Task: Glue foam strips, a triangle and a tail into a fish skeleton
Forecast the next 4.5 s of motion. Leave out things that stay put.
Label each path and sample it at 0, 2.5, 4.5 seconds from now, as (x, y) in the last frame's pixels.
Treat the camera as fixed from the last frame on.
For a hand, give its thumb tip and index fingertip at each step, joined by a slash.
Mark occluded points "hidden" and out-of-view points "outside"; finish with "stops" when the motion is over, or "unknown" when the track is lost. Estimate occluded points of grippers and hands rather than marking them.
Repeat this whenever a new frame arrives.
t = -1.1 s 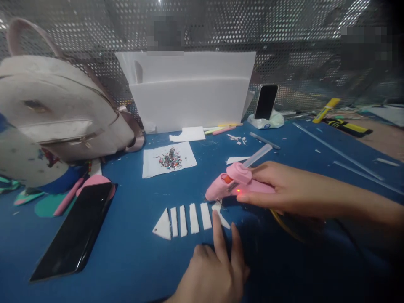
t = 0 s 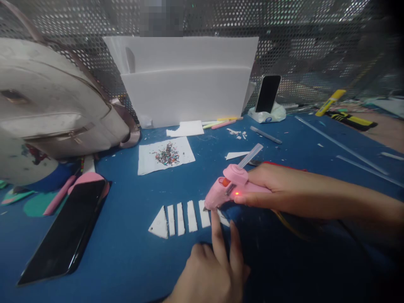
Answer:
right hand: (235, 199)/(243, 211) (233, 199)/(245, 211) (232, 203)/(240, 218)

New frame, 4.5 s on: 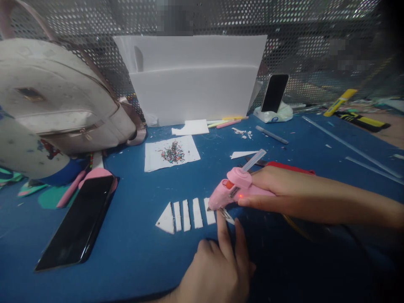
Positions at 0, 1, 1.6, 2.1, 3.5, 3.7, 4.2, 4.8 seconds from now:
right hand: (239, 200)/(247, 216) (243, 195)/(234, 203) (239, 196)/(253, 207) (243, 198)/(242, 208) (242, 201)/(247, 209) unknown

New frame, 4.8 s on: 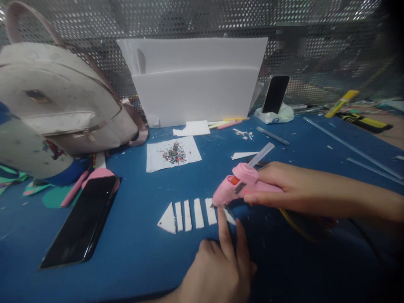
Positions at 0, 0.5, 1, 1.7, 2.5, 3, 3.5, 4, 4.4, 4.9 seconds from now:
pink hot glue gun: (239, 184) (239, 171) (246, 168) (267, 178) (265, 183) (264, 186) (265, 184) (266, 183) (264, 184) (263, 186)
left hand: (250, 257)/(239, 223) (250, 257)/(240, 223) (251, 257)/(242, 222) (239, 256)/(236, 221) (236, 249)/(234, 219) (236, 250)/(233, 220) (246, 264)/(242, 235) (244, 263)/(240, 234) (249, 267)/(251, 244) (235, 253)/(247, 246)
right hand: (245, 199)/(245, 207) (241, 188)/(237, 197) (247, 186)/(240, 194) (271, 196)/(276, 205) unknown

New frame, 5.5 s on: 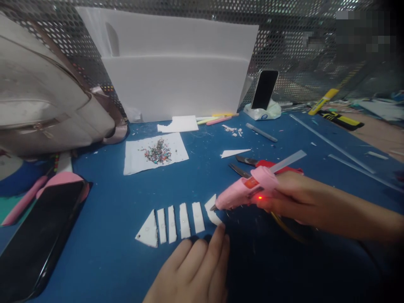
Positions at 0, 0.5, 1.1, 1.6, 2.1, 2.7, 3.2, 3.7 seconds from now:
left hand: (221, 266)/(228, 240) (219, 270)/(226, 234) (218, 272)/(226, 234) (217, 272)/(226, 234) (219, 272)/(225, 234) (219, 273)/(225, 234) stops
right hand: (256, 205)/(238, 211) (255, 205)/(250, 217) (255, 207)/(252, 220) (256, 206)/(260, 219) (256, 204)/(271, 217) (251, 201)/(264, 214) (250, 202)/(270, 218) (251, 201)/(268, 215)

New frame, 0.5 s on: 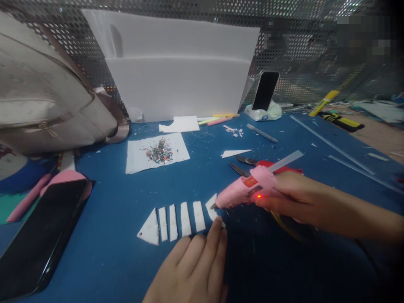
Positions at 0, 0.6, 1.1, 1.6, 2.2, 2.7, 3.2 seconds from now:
right hand: (256, 203)/(250, 216) (256, 206)/(253, 218) (256, 205)/(260, 217) (256, 202)/(271, 216) (251, 200)/(264, 213) (251, 201)/(270, 216) (251, 200)/(268, 214)

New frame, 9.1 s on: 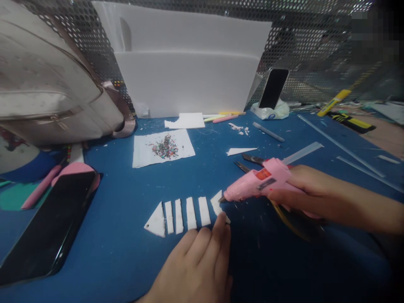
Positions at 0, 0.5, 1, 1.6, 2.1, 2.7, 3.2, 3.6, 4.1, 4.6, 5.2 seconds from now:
right hand: (266, 197)/(283, 211) (260, 197)/(266, 208) (258, 194)/(263, 205) (263, 194)/(269, 204) (263, 201)/(252, 209) (262, 199)/(238, 196) (261, 196)/(266, 206) (260, 197)/(263, 205) (264, 202)/(240, 197) (262, 198)/(262, 206) (264, 205)/(241, 201)

